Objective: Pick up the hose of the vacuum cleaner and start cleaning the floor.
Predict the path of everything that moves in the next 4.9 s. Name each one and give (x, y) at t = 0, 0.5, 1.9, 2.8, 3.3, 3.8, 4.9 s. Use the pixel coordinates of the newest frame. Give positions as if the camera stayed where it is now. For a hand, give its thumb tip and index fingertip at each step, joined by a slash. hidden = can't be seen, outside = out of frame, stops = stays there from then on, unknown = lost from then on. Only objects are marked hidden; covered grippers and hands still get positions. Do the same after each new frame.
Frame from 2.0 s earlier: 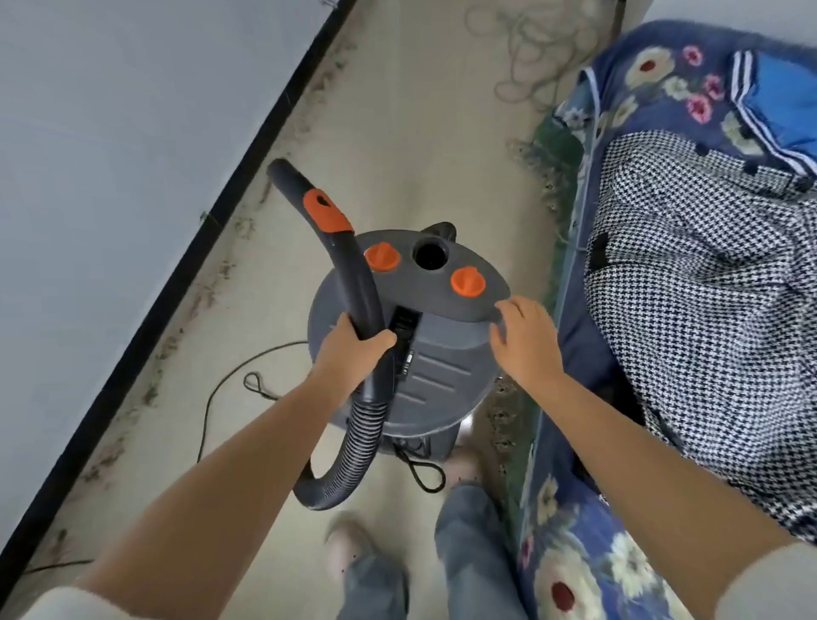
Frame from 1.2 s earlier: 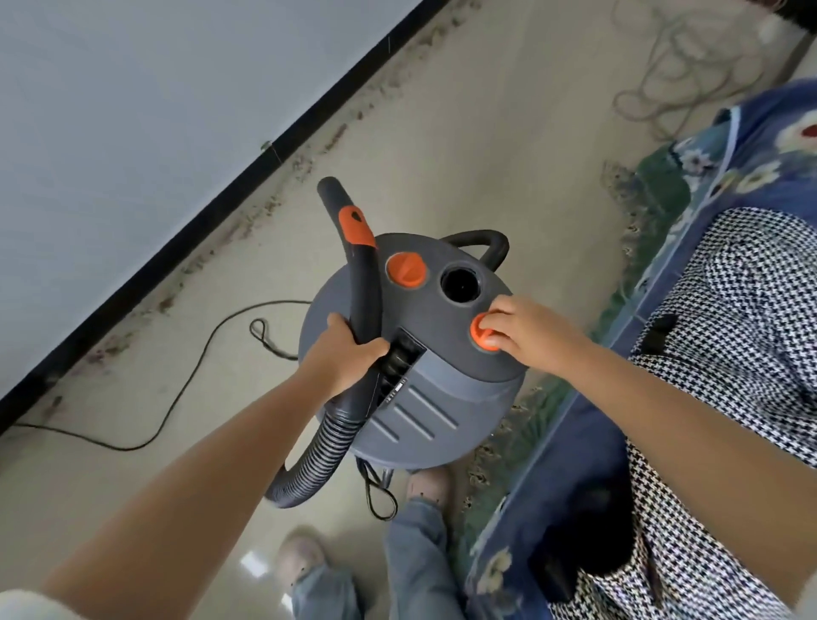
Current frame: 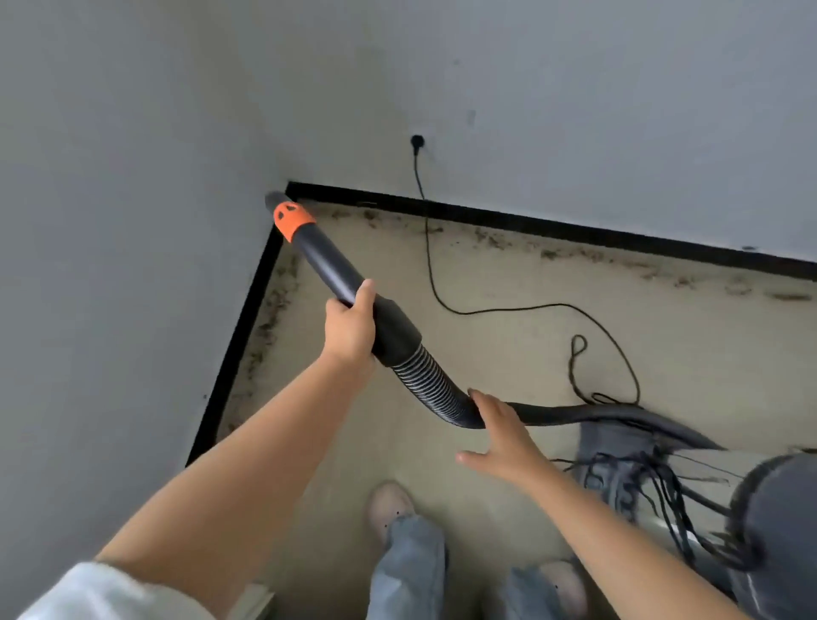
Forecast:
black vacuum hose with orange-trimmed handle: (393, 335) (179, 455) (240, 477) (248, 474) (256, 488) (290, 494) (268, 518)
left hand: (370, 281)/(363, 294) (102, 446)/(130, 454) (195, 505)/(205, 511) (201, 508)/(206, 510) (211, 516)/(213, 525) (245, 519)/(246, 532) (223, 543)/(216, 568)
right hand: (455, 449)/(470, 384) (291, 441)/(281, 416) (274, 458)/(252, 455) (267, 482)/(247, 484) (268, 502)/(255, 495) (304, 506)/(287, 495) (282, 529)/(263, 520)

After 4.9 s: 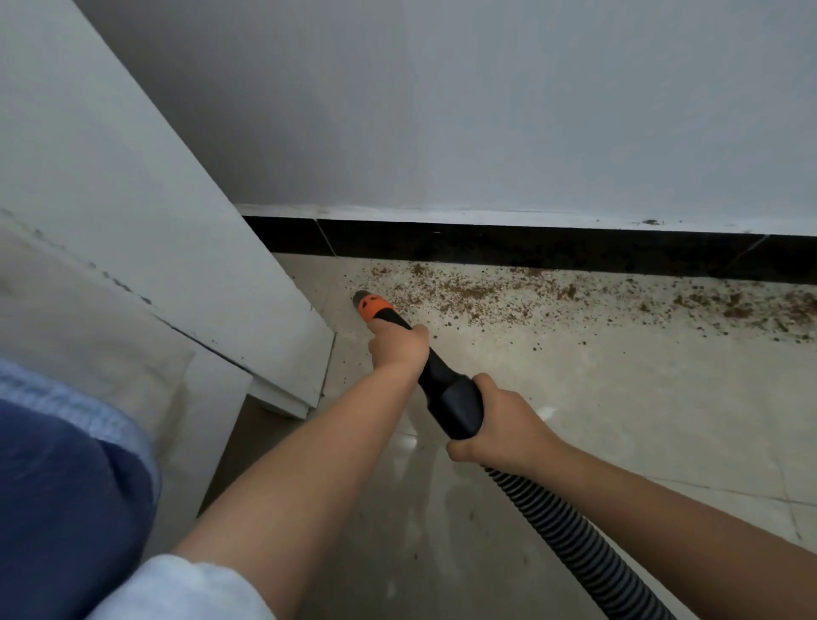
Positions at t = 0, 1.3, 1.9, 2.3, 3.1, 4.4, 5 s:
black vacuum hose with orange-trimmed handle: (456, 405) (485, 364) (541, 376) (567, 385) (426, 388) (493, 400) (517, 405)
left hand: (414, 326)/(375, 323) (453, 283)/(425, 284) (512, 289)/(486, 291) (542, 291)/(515, 292) (392, 308)/(373, 310) (454, 311)/(418, 309) (467, 325)/(422, 323)
right hand: (442, 448)/(459, 398) (468, 395)/(492, 357) (525, 407)/(553, 370) (551, 417)/(583, 383) (411, 427)/(436, 380) (474, 439)/(500, 393) (504, 448)/(520, 399)

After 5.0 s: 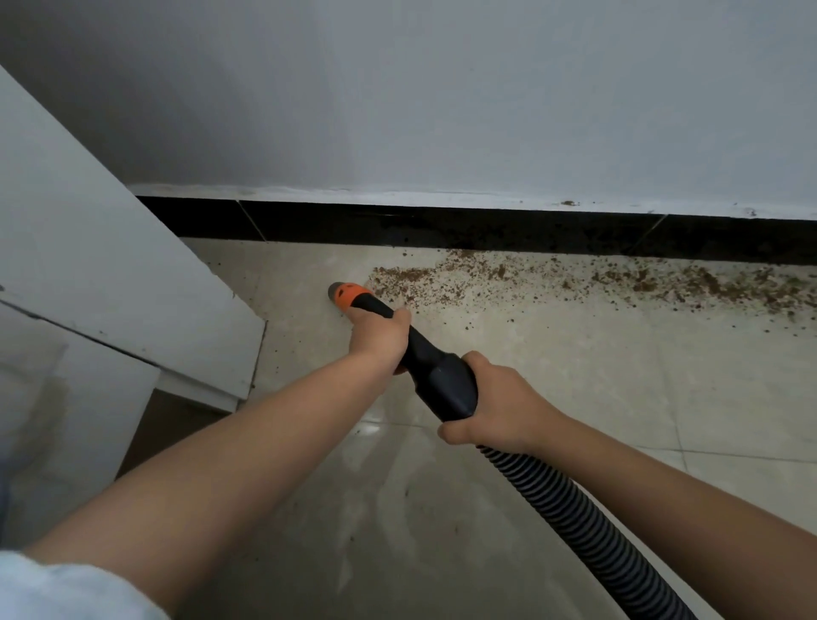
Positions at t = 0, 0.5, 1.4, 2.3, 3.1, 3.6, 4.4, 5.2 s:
black vacuum hose with orange-trimmed handle: (447, 386) (489, 426) (470, 413) (494, 391) (522, 405) (493, 366) (453, 369) (393, 324)
left hand: (399, 309)/(355, 310) (419, 347)/(374, 349) (420, 325)/(371, 316) (442, 302)/(399, 305) (471, 314)/(433, 316) (460, 278)/(423, 279) (383, 302)/(338, 308) (342, 266)/(296, 268)
right hand: (431, 429)/(447, 380) (484, 481)/(494, 417) (459, 460)/(481, 410) (478, 434)/(500, 385) (517, 452)/(540, 403) (478, 403)/(503, 363) (443, 412)/(447, 365) (380, 363)/(389, 325)

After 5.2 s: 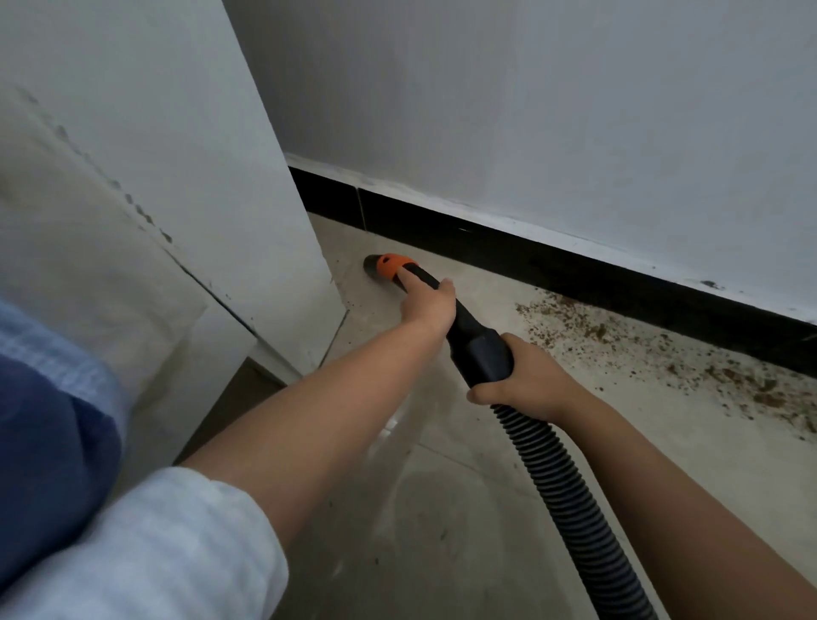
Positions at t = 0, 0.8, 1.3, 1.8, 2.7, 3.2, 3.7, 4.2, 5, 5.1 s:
black vacuum hose with orange-trimmed handle: (483, 357) (492, 433) (495, 502) (512, 509) (581, 552) (584, 584) (563, 500) (525, 402) (434, 361) (449, 373)
left hand: (447, 282)/(397, 269) (433, 354)/(374, 349) (423, 417)/(369, 415) (446, 409)/(396, 399) (513, 413)/(462, 396) (500, 439)/(438, 418) (529, 388)/(493, 365) (495, 332)/(465, 309) (392, 305)/(372, 296) (408, 310)/(385, 298)
right hand: (462, 394)/(479, 357) (489, 490)/(492, 437) (498, 580)/(499, 510) (498, 578)/(515, 512) (551, 617)/(584, 553) outside/(590, 589) (548, 558)/(586, 506) (505, 446)/(534, 404) (423, 404)/(443, 360) (439, 415)/(459, 370)

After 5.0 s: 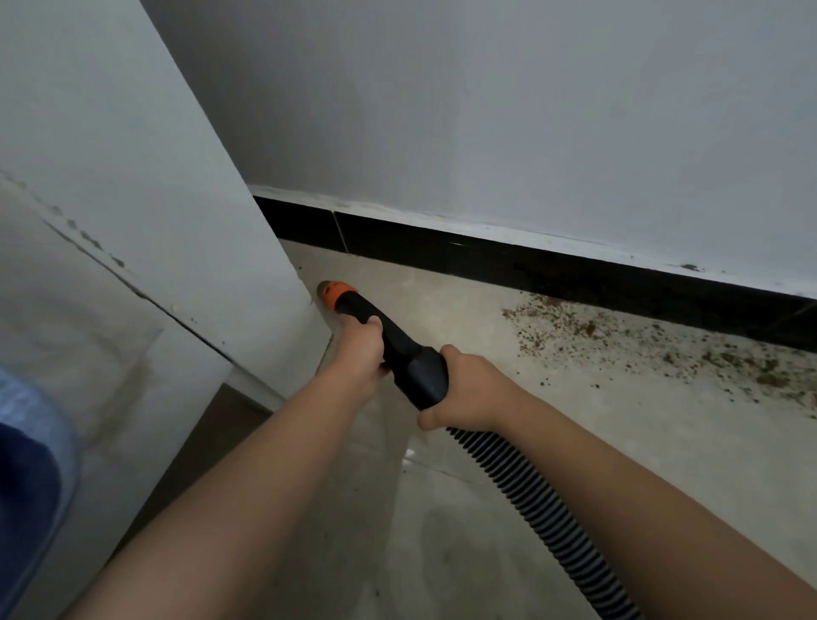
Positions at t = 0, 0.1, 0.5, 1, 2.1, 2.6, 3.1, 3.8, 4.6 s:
black vacuum hose with orange-trimmed handle: (423, 376) (439, 386) (569, 462) (668, 525) (654, 569) (688, 609) outside outside outside
left hand: (376, 322)/(357, 316) (392, 325)/(370, 317) (519, 361)/(478, 337) (620, 398)/(547, 356) (604, 432)/(529, 383) (591, 467)/(499, 429) (464, 503)/(382, 485) (660, 535)/(552, 480) outside
right hand: (413, 421)/(431, 373) (429, 430)/(448, 382) (549, 509)/(583, 462) (652, 585)/(690, 529) outside/(681, 576) outside/(693, 610) outside outside outside

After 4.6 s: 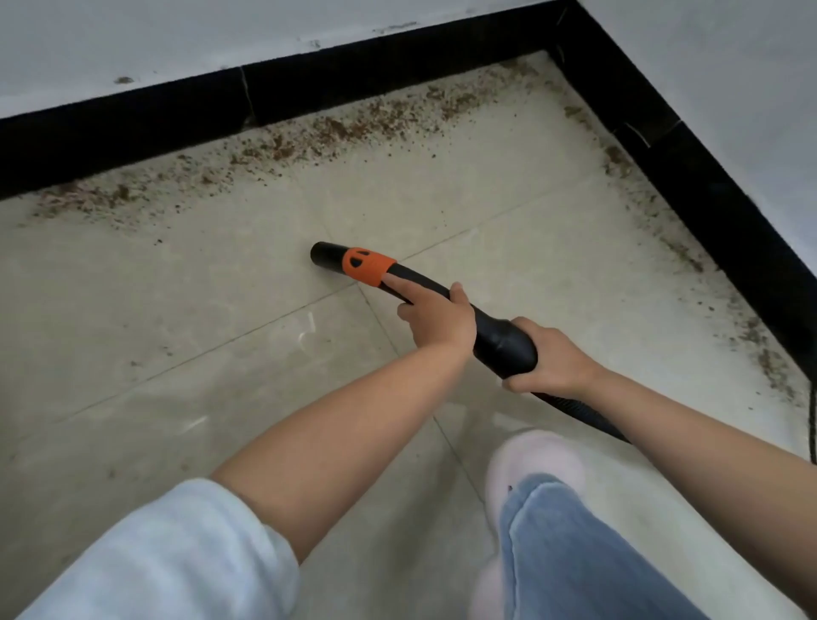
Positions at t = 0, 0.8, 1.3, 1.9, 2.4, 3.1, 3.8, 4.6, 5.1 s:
black vacuum hose with orange-trimmed handle: (506, 348) (326, 310) (298, 291) (245, 283) (229, 274) (182, 292) (177, 275) (204, 286) (273, 295)
left hand: (450, 279)/(375, 275) (250, 242)/(168, 249) (229, 218)/(159, 215) (168, 206)/(102, 202) (162, 195)/(100, 192) (98, 213)/(44, 215) (92, 196)/(37, 195) (116, 213)/(82, 220) (181, 229)/(137, 239)
right hand: (505, 384)/(495, 341) (325, 349)/(327, 309) (292, 332)/(304, 289) (233, 321)/(248, 280) (212, 310)/(233, 268) (166, 331)/(187, 286) (155, 316)/(179, 272) (185, 332)/(208, 280) (265, 341)/(277, 293)

